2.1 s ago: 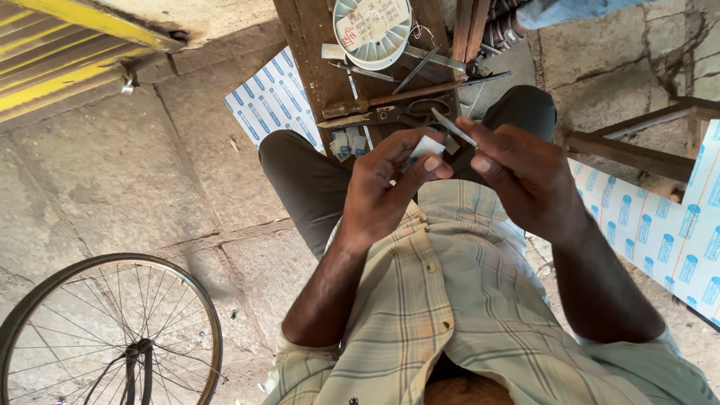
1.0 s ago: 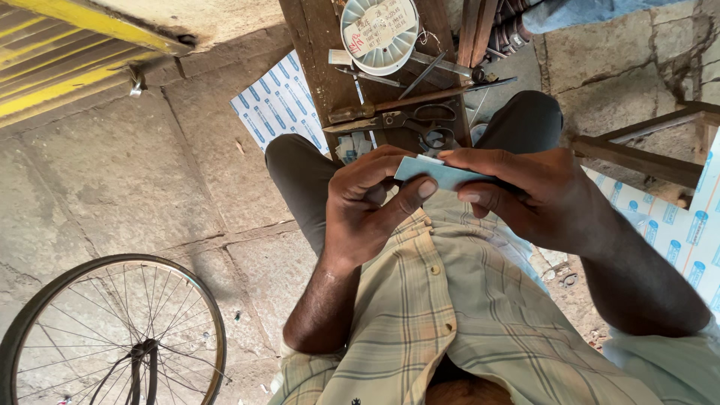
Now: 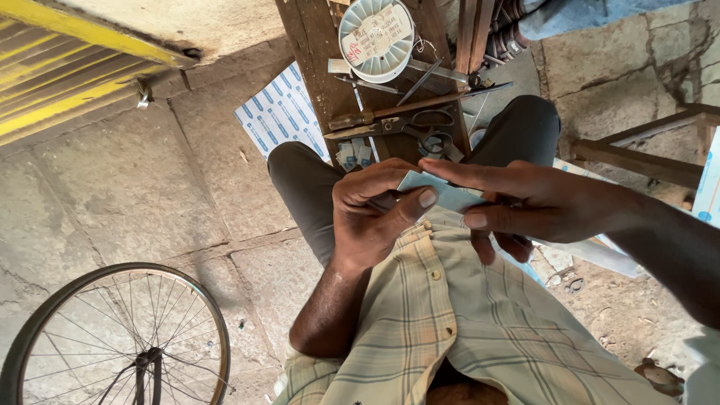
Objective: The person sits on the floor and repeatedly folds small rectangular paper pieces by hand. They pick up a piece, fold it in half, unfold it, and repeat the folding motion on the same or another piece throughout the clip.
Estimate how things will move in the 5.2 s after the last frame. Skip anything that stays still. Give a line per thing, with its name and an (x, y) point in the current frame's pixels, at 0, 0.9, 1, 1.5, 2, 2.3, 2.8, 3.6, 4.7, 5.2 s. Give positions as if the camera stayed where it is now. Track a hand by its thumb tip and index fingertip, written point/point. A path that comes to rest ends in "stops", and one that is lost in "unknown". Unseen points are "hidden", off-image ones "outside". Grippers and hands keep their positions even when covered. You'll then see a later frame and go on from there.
small white and blue paper piece: (432, 175) hidden hidden hidden (443, 186) (442, 199) (443, 197) (445, 204) hidden (399, 184)
flat steel blade strip: (464, 199) (476, 213) (475, 216) (466, 210) (508, 157) (522, 164) (536, 185) (545, 194) (437, 184) (559, 169)
left hand: (425, 199)/(428, 184) (428, 203)/(429, 191) (429, 204)/(428, 193) (431, 219)/(433, 201) (431, 191)/(424, 176) (437, 200)/(430, 186) (438, 203)/(433, 192) (444, 208)/(439, 198) (433, 210)/(431, 196) (379, 175)/(382, 164)
right hand: (475, 217)/(428, 161) (480, 254)/(431, 168) (475, 261)/(434, 175) (482, 231)/(447, 176) (471, 171)/(449, 168) (464, 195)/(457, 181) (461, 199)/(456, 188) (464, 208)/(465, 200) (451, 199)/(444, 187) (586, 170)/(537, 181)

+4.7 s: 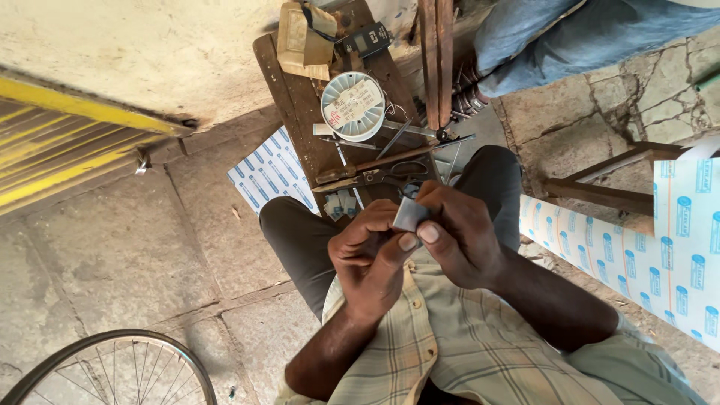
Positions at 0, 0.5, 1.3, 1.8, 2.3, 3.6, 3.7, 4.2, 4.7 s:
small white and blue paper piece: hidden (380, 217) (405, 238) (405, 207) (398, 205) (426, 275) (428, 275) (370, 295) (402, 210)
flat steel blade strip: (412, 216) (505, 196) (449, 242) (472, 204) (418, 178) (410, 252) (413, 251) (570, 226) (441, 213)
left hand: (410, 238)/(407, 226) (362, 210)/(363, 202) (404, 235)/(398, 199) (423, 231)/(421, 224) (403, 221)/(404, 227) (442, 299)/(441, 283) (443, 302)/(440, 284) (384, 301)/(394, 290) (401, 225)/(404, 234)
right hand: (424, 228)/(418, 219) (524, 196)/(491, 207) (421, 251)/(420, 232) (428, 222)/(433, 212) (425, 206)/(419, 147) (458, 267)/(410, 245) (463, 267)/(416, 247) (586, 191)/(544, 151) (436, 221)/(428, 176)

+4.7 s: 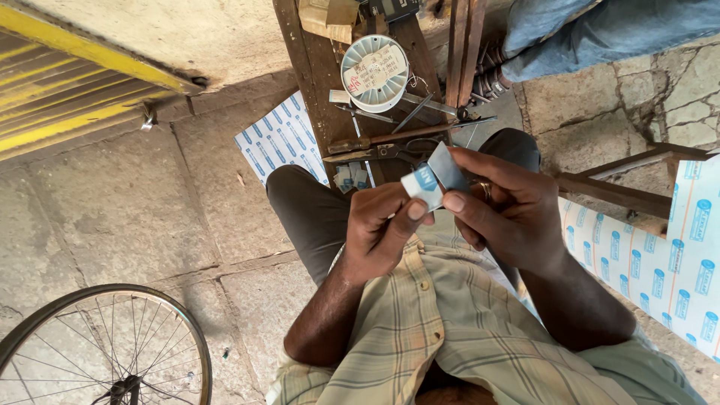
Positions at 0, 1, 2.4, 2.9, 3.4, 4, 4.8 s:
small white and blue paper piece: (422, 187) hidden hidden hidden (422, 231) (423, 196) (437, 206)
flat steel blade strip: (464, 194) (449, 190) (471, 225) (476, 231) (468, 226) (505, 178) (529, 192)
left hand: (420, 202)/(421, 213) (424, 200)/(423, 179) (423, 210)/(425, 193) (424, 211)/(427, 194) (425, 215)/(433, 208) (418, 200)/(417, 180) (436, 213)/(429, 203)
right hand: (456, 202)/(453, 154) (453, 206)/(437, 164) (479, 269)/(427, 177) (493, 281)/(428, 181) (471, 288)/(425, 194) (464, 173)/(437, 175) (452, 209)/(447, 200)

